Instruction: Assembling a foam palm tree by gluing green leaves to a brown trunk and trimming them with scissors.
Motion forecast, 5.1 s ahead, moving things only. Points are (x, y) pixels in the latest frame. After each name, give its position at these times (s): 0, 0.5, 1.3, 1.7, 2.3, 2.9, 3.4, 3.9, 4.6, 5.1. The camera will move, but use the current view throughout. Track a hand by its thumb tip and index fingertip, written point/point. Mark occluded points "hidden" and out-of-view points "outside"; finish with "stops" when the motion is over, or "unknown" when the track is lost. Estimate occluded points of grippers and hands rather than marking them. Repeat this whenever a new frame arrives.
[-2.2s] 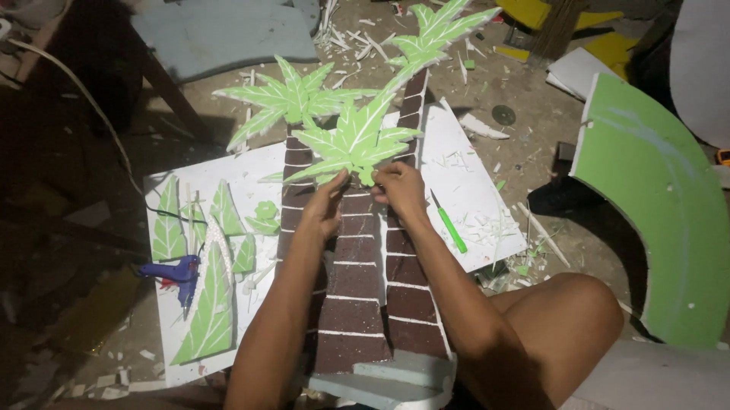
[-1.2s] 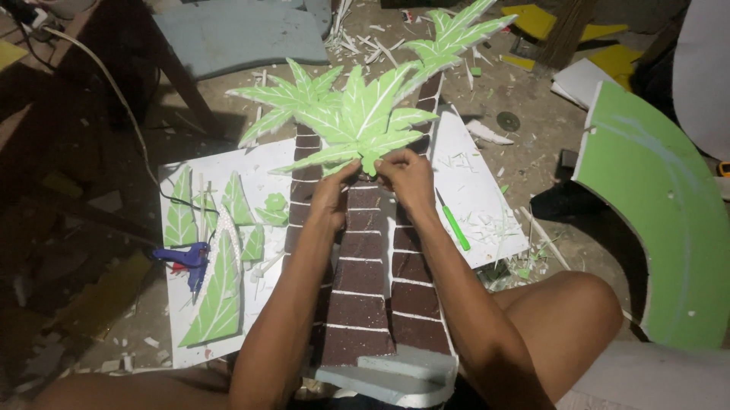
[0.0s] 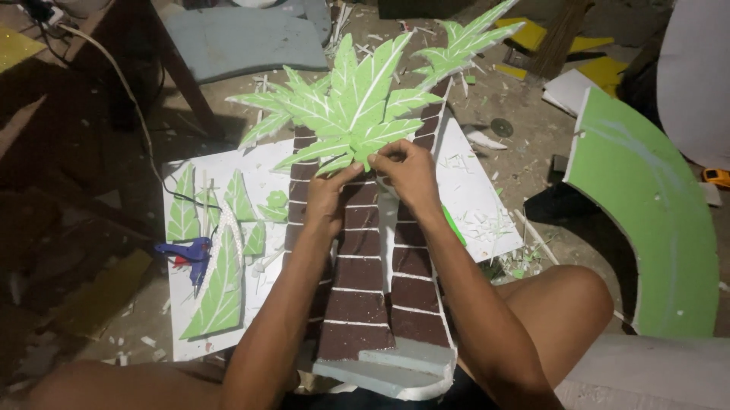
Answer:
small green foam cutout: (364, 158) (369, 158) (363, 160) (359, 174) (334, 193) (329, 206) (324, 208) (317, 201) (309, 183) (381, 173)
green-handled craft knife: (454, 228) (454, 228) (454, 228) (454, 228) (437, 212) (361, 217) (334, 217) (333, 217) (396, 181) (402, 164)
left hand: (363, 165)/(354, 164) (366, 166)/(350, 167) (358, 171)/(343, 165) (340, 189)/(321, 183) (330, 198)/(322, 186) (325, 213)/(319, 201) (320, 214)/(314, 203) (311, 207)/(305, 195) (308, 187)/(294, 169) (337, 187)/(324, 186)
right hand: (370, 161)/(381, 157) (377, 163)/(382, 158) (371, 164)/(375, 159) (366, 180)/(370, 179) (439, 220)/(445, 219) (370, 229)/(369, 215) (348, 236)/(346, 217) (358, 246)/(346, 224) (395, 194)/(396, 187) (388, 176)/(395, 176)

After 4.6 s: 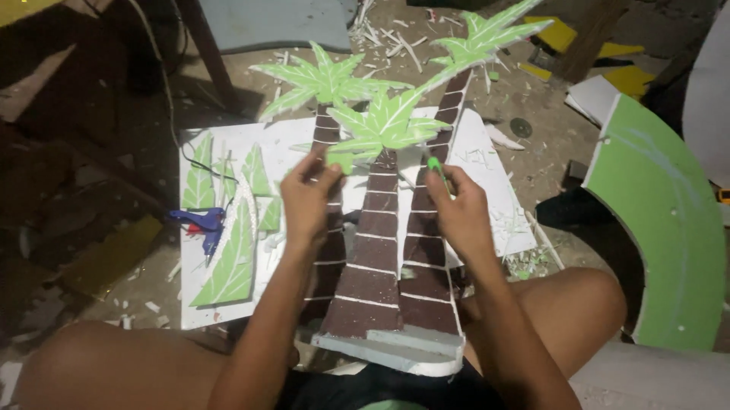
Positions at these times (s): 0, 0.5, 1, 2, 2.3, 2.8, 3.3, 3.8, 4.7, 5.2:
small green foam cutout: (340, 162) (407, 159) (393, 159) (400, 149) (400, 150) (398, 154) (397, 155) (394, 149) (385, 160) (336, 157)
green-handled craft knife: (435, 165) (432, 152) (418, 151) (435, 143) (433, 145) (444, 157) (431, 149) (426, 141) (423, 154) (372, 163)
foam palm tree model: (381, 205) (381, 205) (383, 208) (389, 192) (388, 194) (383, 199) (383, 200) (381, 197) (372, 208) (372, 208)
left hand: (340, 166)/(325, 146) (361, 171)/(346, 169) (387, 184)/(365, 176) (395, 158)/(377, 158) (395, 159)/(377, 157) (392, 162)/(373, 160) (393, 162)/(374, 160) (391, 159)/(371, 157) (366, 173)/(346, 167) (336, 164)/(330, 152)
right hand: (429, 179)/(428, 173) (415, 163)/(421, 164) (398, 161)/(403, 165) (406, 148)/(407, 156) (406, 152)/(407, 157) (422, 159)/(423, 164) (405, 154)/(406, 154) (401, 148)/(401, 152) (397, 161)/(398, 166) (378, 183)/(374, 159)

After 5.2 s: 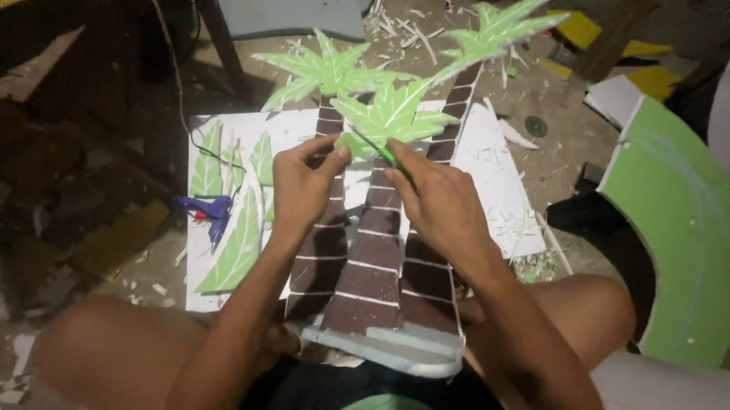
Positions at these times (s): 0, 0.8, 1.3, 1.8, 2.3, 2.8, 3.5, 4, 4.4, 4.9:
small green foam cutout: (348, 145) (339, 154) (338, 159) (341, 163) (342, 162) (339, 157) (342, 154) (343, 155) (347, 157) (348, 158)
green-handled craft knife: (384, 153) (359, 158) (359, 161) (359, 166) (362, 167) (380, 180) (376, 171) (373, 177) (370, 175) (382, 160)
left hand: (348, 152)/(342, 139) (337, 163)/(330, 148) (335, 166)/(332, 153) (336, 169)/(333, 156) (336, 168)/(333, 157) (336, 164)/(332, 153) (339, 163)/(334, 151) (340, 164)/(335, 152) (344, 166)/(341, 154) (346, 164)/(341, 154)
right hand: (390, 173)/(387, 149) (400, 191)/(373, 160) (405, 186)/(372, 160) (398, 192)/(374, 174) (398, 200)/(384, 187) (402, 199)/(393, 190) (396, 183)/(387, 183) (395, 186)/(386, 184) (394, 181)/(386, 184) (398, 178)/(392, 166)

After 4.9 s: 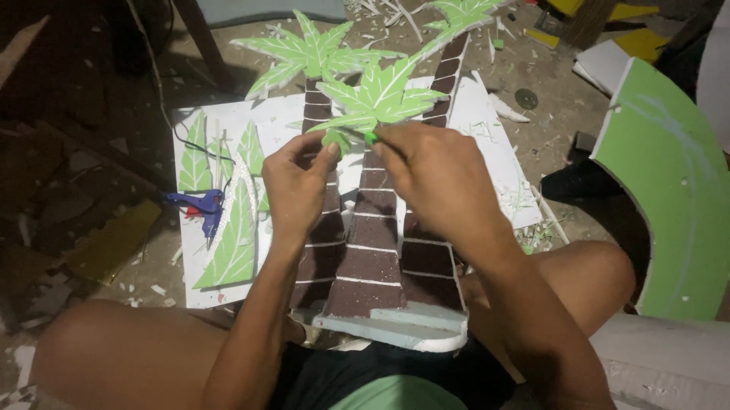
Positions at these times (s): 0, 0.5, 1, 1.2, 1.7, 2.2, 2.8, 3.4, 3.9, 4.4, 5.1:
green-handled craft knife: (370, 137) (360, 143) (362, 147) (373, 127) (361, 145) (359, 146) (355, 151) (358, 155) (397, 155) (377, 163) (372, 157)
right hand: (387, 154)/(380, 143) (381, 158)/(374, 152) (384, 163)/(380, 162) (403, 151)/(391, 139) (394, 162)/(384, 163) (390, 167)/(382, 169) (387, 171)/(378, 173) (376, 169)/(380, 181) (409, 172)/(409, 171) (394, 175)/(402, 196) (391, 169)/(400, 196)

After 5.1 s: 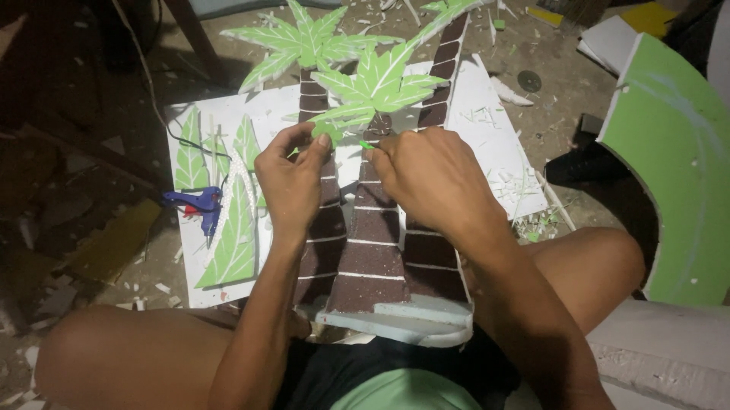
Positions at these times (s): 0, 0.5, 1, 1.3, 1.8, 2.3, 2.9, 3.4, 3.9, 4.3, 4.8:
green-handled craft knife: (366, 145) (363, 145) (364, 150) (384, 129) (351, 133) (349, 137) (347, 135) (351, 142) (347, 139) (342, 141) (338, 137)
right hand: (386, 157)/(397, 185) (382, 158)/(396, 182) (380, 161)/(395, 176) (391, 146)/(412, 166) (378, 157)/(364, 142) (376, 158)/(363, 147) (372, 154)/(376, 158) (360, 160)/(374, 181) (363, 155)/(366, 165) (358, 154)/(362, 170) (357, 153)/(364, 176)

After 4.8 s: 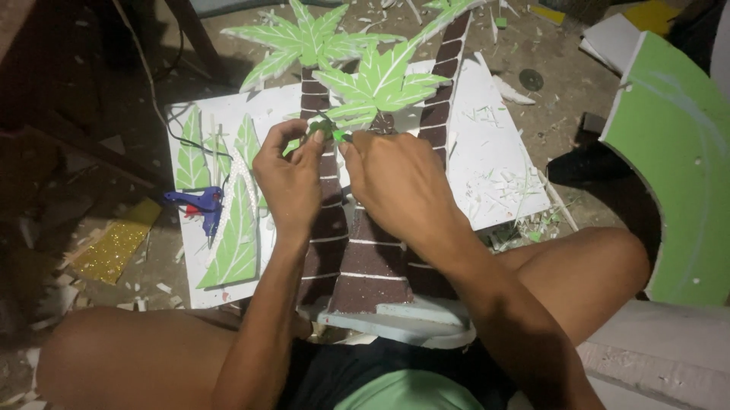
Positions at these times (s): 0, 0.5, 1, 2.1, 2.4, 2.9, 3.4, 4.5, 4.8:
small green foam cutout: (321, 128) (319, 130) (322, 130) (322, 131) (324, 132) (325, 131) (317, 135) (105, 123) (78, 133)
green-handled craft knife: (339, 136) (339, 140) (343, 136) (344, 135) (348, 136) (353, 139) (504, 122) (444, 181) (444, 181)
left hand: (319, 136)/(309, 123) (320, 137)/(313, 124) (322, 139)/(315, 125) (324, 138)/(315, 127) (324, 139)/(315, 127) (325, 139)/(315, 126) (315, 138)/(306, 130) (114, 134)/(94, 127) (75, 137)/(59, 135)
right hand: (357, 152)/(365, 175) (357, 158)/(363, 172) (363, 153)/(370, 168) (369, 157)/(363, 153) (374, 160)/(369, 156) (380, 163)/(376, 152) (499, 138)/(502, 140) (200, 203)/(208, 210) (208, 192)/(197, 201)

